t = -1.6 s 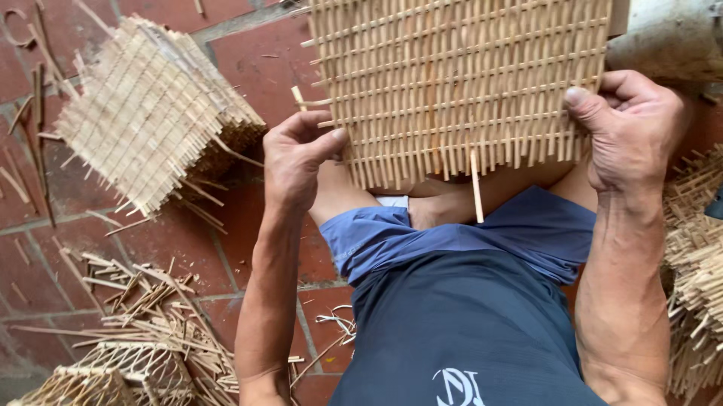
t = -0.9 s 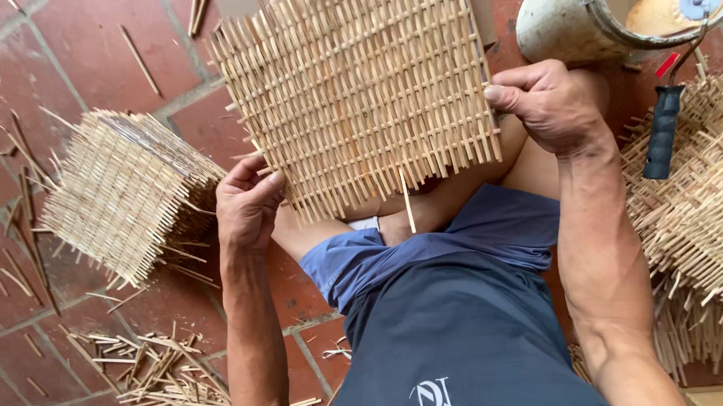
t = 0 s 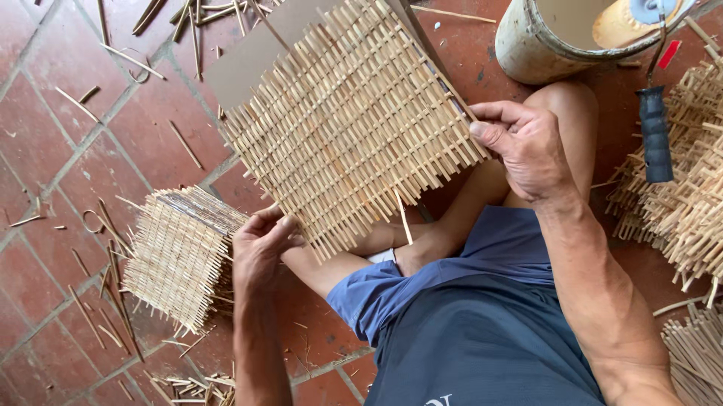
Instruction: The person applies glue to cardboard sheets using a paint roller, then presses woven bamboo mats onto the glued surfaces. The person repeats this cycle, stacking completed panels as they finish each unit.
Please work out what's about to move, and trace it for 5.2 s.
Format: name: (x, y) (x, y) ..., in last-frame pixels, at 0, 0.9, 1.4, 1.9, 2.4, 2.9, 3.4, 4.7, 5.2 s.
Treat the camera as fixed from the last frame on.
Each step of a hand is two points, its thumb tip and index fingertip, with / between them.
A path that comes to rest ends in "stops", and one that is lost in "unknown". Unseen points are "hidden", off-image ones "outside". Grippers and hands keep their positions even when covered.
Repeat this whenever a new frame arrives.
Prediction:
woven bamboo mat panel: (345, 126) (348, 137) (348, 135) (358, 130) (358, 128) (359, 124) (361, 123) stops
left hand: (291, 216)/(289, 206) (398, 99)/(422, 58) (398, 90)/(422, 54) (406, 99)/(408, 65) (416, 89)/(433, 40) (417, 88)/(438, 40) (416, 88)/(441, 47) (424, 76)/(445, 36) (431, 67)/(449, 31)
right hand: (477, 126)/(469, 112) (494, 136)/(487, 119) (482, 147)/(476, 125) (490, 136)/(483, 120) (516, 116)/(504, 104) (493, 107)/(478, 101) (521, 108)/(512, 91) (484, 88)/(466, 65) (492, 85)/(471, 63)

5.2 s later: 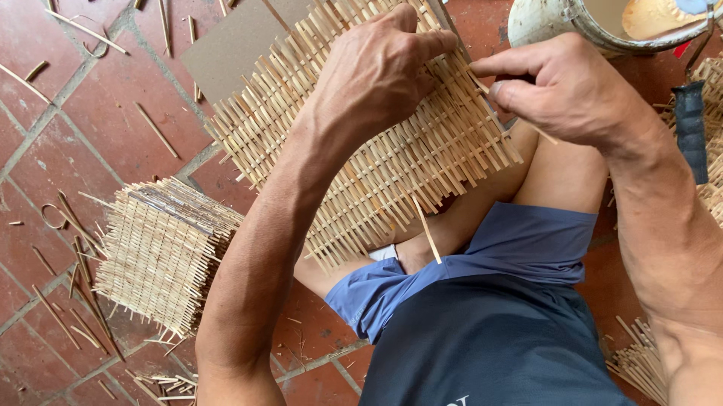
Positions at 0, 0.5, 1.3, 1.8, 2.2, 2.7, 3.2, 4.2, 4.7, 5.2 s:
woven bamboo mat panel: (364, 130) (362, 127) (365, 129) (366, 127) (369, 114) (375, 101) (373, 128) (384, 112) (364, 132) (363, 140)
left hand: (436, 71)/(458, 33) (434, 70)/(455, 37) (424, 71)/(450, 41) (426, 66)/(452, 36) (408, 77)/(419, 29) (300, 189)/(277, 174) (308, 201)/(301, 191) (311, 189)/(303, 178) (307, 201)/(299, 189) (305, 206)/(298, 193)
right hand: (500, 92)/(477, 67) (505, 113)/(490, 90) (505, 125)/(493, 99) (492, 112)/(488, 88) (488, 47)/(480, 29) (509, 19)/(504, 25) (488, 105)/(487, 106) (473, 92)/(472, 81) (466, 123)/(468, 115) (466, 137)/(472, 129)

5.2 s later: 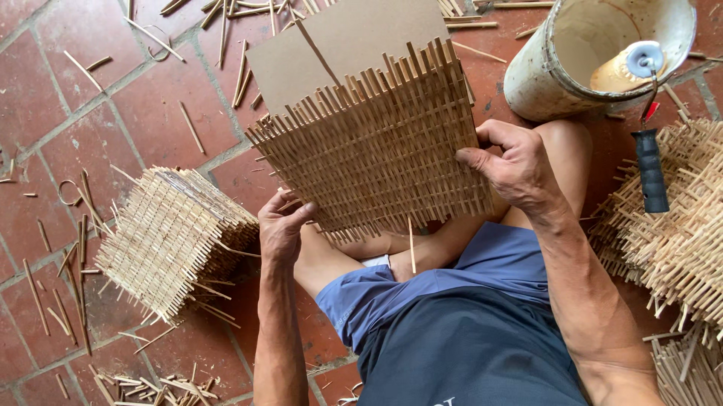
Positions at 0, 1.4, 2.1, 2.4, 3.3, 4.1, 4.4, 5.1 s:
woven bamboo mat panel: (373, 149) (381, 138) (407, 142) (400, 141) (235, 145) (137, 190) (73, 239) (121, 231)
left hand: (312, 203)/(307, 192) (307, 205)/(298, 191) (303, 195)/(301, 190) (303, 192)/(306, 185) (196, 258)/(191, 248) (101, 296)/(95, 286) (34, 295)/(19, 297) (125, 268)/(114, 271)
right hand: (461, 154)/(466, 149) (483, 141)/(485, 130) (513, 134)/(523, 142) (500, 124)/(496, 119) (369, 115)/(357, 102) (252, 83)/(248, 80) unknown

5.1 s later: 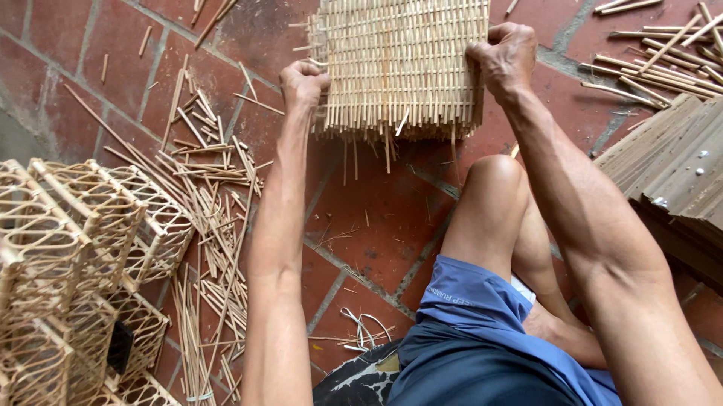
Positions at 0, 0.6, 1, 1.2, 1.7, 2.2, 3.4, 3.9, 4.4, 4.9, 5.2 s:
woven bamboo mat panel: (402, 54) (400, 49) (399, 47) (397, 51) (398, 49) (395, 79) stops
left hand: (334, 68)/(326, 61) (331, 70)/(321, 60) (326, 75)/(317, 64) (318, 51)/(334, 39) (412, 71)/(354, 25) (424, 93)/(363, 23) (644, 265)/(675, 237) (646, 262)/(673, 233) (644, 255)/(670, 225) (654, 250)/(676, 221) (676, 241)/(683, 219)
right hand: (459, 28)/(467, 21) (459, 21)/(467, 19) (459, 30)/(471, 18) (453, 24)/outside (450, 28)/(442, 1) unknown

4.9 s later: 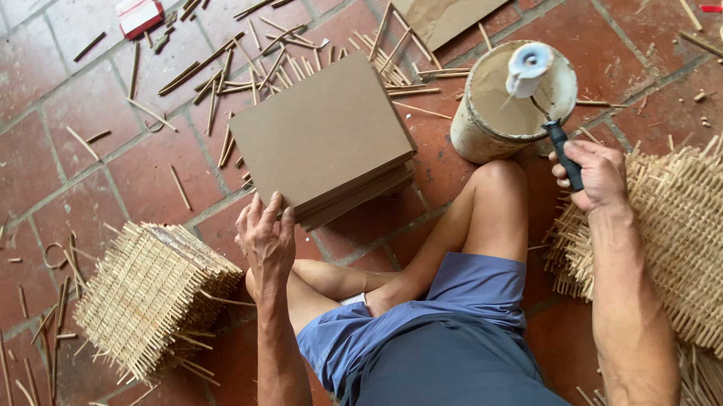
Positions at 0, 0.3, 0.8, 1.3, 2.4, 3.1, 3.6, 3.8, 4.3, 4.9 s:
paint roller with black handle: (542, 111) (533, 89) (333, 83) (392, 80) (315, 67) (261, 81) (403, 34) (415, 24) (252, 119) (424, 48)
left hand: (289, 212)/(276, 196) (287, 200)/(279, 192) (290, 193)/(266, 184) (290, 199)/(269, 188) (292, 202)/(271, 191) (288, 196)/(267, 185) (289, 200)/(268, 191) (289, 197)/(270, 188) (290, 198)/(274, 187) (287, 203)/(274, 192)
right hand: (569, 143)/(559, 147) (572, 119)/(557, 126) (390, 98)/(385, 82) (432, 75)/(420, 56) (355, 48)/(348, 39) (295, 64)/(293, 54) (444, 22)/(439, 18) (436, 28)/(426, 16) (292, 99)/(281, 89) (431, 63)/(428, 51)

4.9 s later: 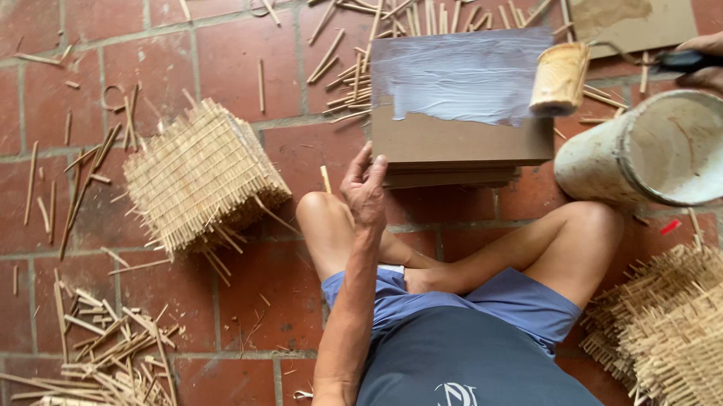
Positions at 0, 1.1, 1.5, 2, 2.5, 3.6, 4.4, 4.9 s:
paint roller with black handle: (610, 62) (622, 94) (415, 115) (574, 136) (526, 117) (693, 224) (680, 278) (680, 278)
left hand: (381, 160)/(370, 142) (374, 208)/(380, 209) (373, 209)/(379, 211) (372, 212)/(380, 215) (373, 211)/(380, 213) (372, 229)/(368, 240) outside/(677, 403) (611, 377)/(617, 369)
right hand: (609, 82)/(612, 68) (593, 117)/(601, 92) (474, 117)/(476, 95) (619, 152)/(621, 124) (583, 133)/(580, 106) (642, 268)/(672, 255) outside unknown

